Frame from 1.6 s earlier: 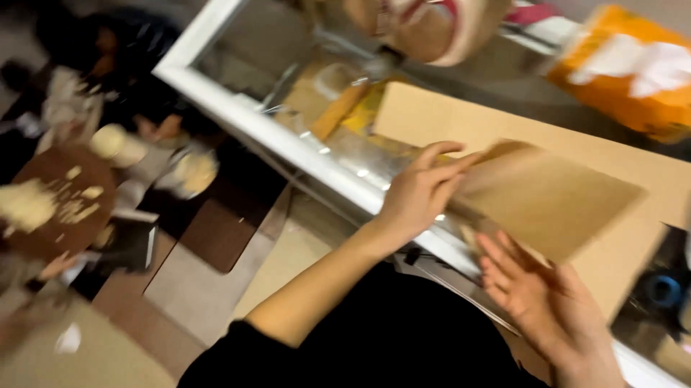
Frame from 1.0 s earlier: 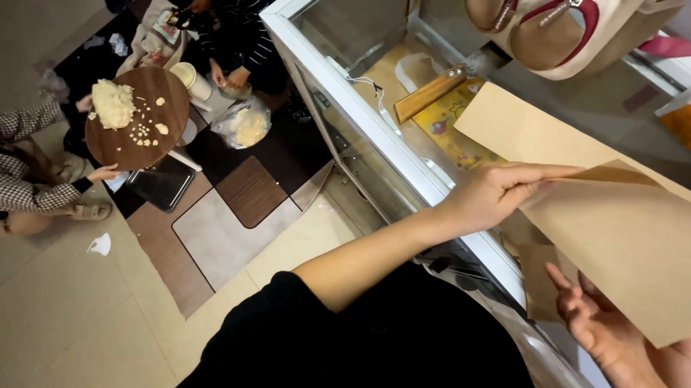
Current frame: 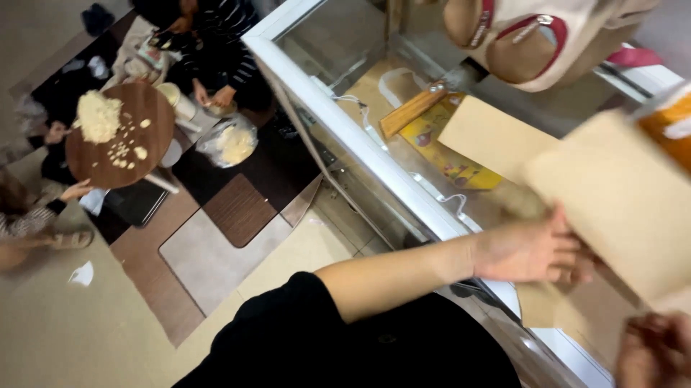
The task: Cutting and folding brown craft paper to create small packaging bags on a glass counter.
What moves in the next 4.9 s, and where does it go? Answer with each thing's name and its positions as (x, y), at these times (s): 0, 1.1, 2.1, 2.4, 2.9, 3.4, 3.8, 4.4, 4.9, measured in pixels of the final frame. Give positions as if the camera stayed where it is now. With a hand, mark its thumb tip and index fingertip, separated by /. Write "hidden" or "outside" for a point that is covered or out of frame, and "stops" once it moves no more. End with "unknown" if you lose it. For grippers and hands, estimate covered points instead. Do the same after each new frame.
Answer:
black and blue scissors: hidden outside (603, 354) (614, 313) (615, 306) (610, 313) (607, 312) (600, 311) (607, 307)
short brown paper sheet: (615, 205) (559, 203) (557, 205) (548, 202) stops
left hand: (564, 214)/(596, 243) (590, 248)/(577, 262) (580, 239)/(565, 255) (575, 244)/(561, 233) (590, 242)/(571, 232) (588, 247)/(569, 237) (590, 246)/(574, 240) (584, 247)/(567, 241) (581, 250)/(565, 242)
right hand: (674, 322)/(672, 337) outside outside/(575, 355) (624, 341)/(580, 305) (617, 333)/(582, 303) (604, 328)/(571, 323) (590, 329)/(572, 326) (580, 333)/(567, 315) (598, 333)/(578, 315)

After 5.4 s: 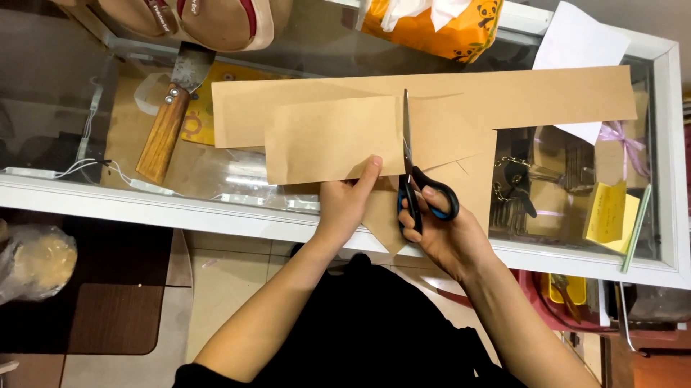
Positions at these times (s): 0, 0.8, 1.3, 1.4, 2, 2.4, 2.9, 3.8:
left hand: (377, 158)/(362, 150) (376, 159)/(364, 153) (377, 158)/(368, 160) (377, 158)/(368, 161) (377, 160)/(361, 153) (376, 163)/(359, 154) (376, 165)/(370, 167) (373, 161)/(367, 163)
right hand: (423, 192)/(401, 186) (416, 196)/(411, 195) (412, 201)/(403, 184) (411, 203)/(403, 183) (420, 203)/(407, 182) (417, 200)/(407, 196) (411, 201)/(404, 195) (426, 204)/(420, 189)

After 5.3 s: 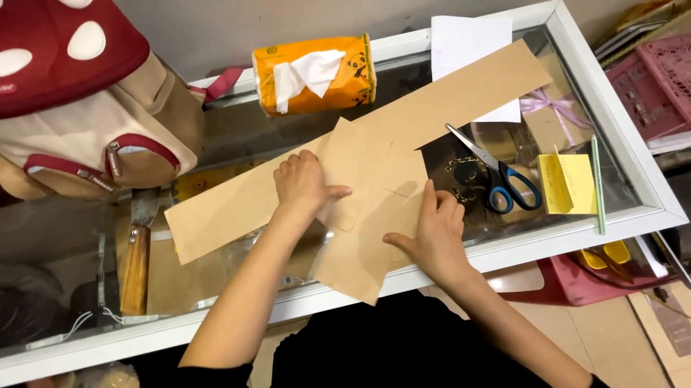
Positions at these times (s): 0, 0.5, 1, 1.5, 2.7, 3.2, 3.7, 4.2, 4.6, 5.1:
stack of cut brown paper pieces: (369, 221) (386, 227) (384, 232) (374, 227) (357, 222) (376, 237) (362, 230) (377, 216) (377, 233) (332, 231)
left hand: (347, 195)/(312, 165) (371, 232)/(347, 203) (371, 251)/(337, 223) (377, 248)/(344, 224) (363, 253)/(327, 220) (360, 233)/(345, 214) (344, 234)/(332, 204) (339, 236)/(340, 215) (339, 249)/(338, 208) (296, 259)/(278, 222)
right hand: (384, 240)/(432, 183) (406, 223)/(440, 192) (381, 247)/(408, 210) (375, 245)/(400, 199) (379, 226)/(398, 191) (405, 204)/(411, 185) (400, 214)/(410, 180) (399, 223)/(409, 201) (391, 228)/(392, 201) (384, 241)/(385, 207)

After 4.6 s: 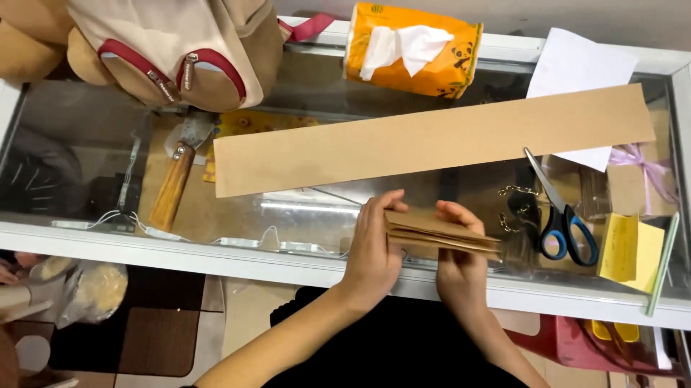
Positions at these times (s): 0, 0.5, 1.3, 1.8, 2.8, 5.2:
stack of cut brown paper pieces: (437, 234) (384, 214) (102, 165) (102, 165) (102, 165) hidden
long brown paper strip: (437, 139) (437, 139) (437, 139) (429, 140) (436, 137) (478, 142)
left hand: (384, 235)/(401, 195) (335, 229)/(332, 188) (144, 162)/(150, 169) (226, 150)/(208, 146) (229, 153)/(214, 151) (310, 155)/(289, 125)
right hand: (442, 232)/(455, 206) (426, 242)/(438, 209) (417, 237)/(425, 210) (415, 238)/(415, 218) (411, 240)/(409, 222) (653, 251)/(679, 240)

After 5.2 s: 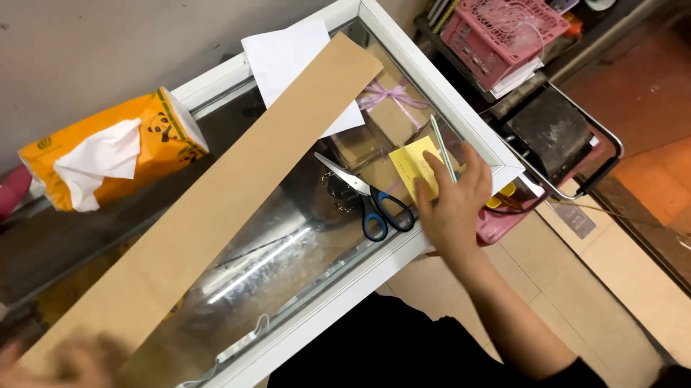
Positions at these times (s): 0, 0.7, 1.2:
long brown paper strip: (216, 210) (193, 219) (213, 203)
light green pen: (443, 149) (429, 129) (425, 106)
yellow sticky note pad: (417, 167) (409, 163) (415, 140)
left hand: (86, 333)/(29, 333) (231, 257)/(214, 234) (291, 168)/(244, 126)
right hand: (417, 179)/(424, 159) (424, 161)/(425, 143) (408, 161)/(424, 125)

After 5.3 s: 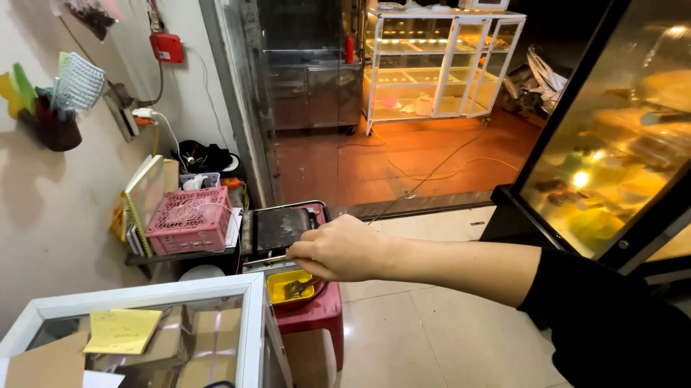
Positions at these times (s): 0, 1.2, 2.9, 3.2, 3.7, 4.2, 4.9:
long brown paper strip: (45, 364) (45, 364) outside outside hidden hidden hidden
right hand: (298, 261)/(298, 257) outside/(136, 385) unknown

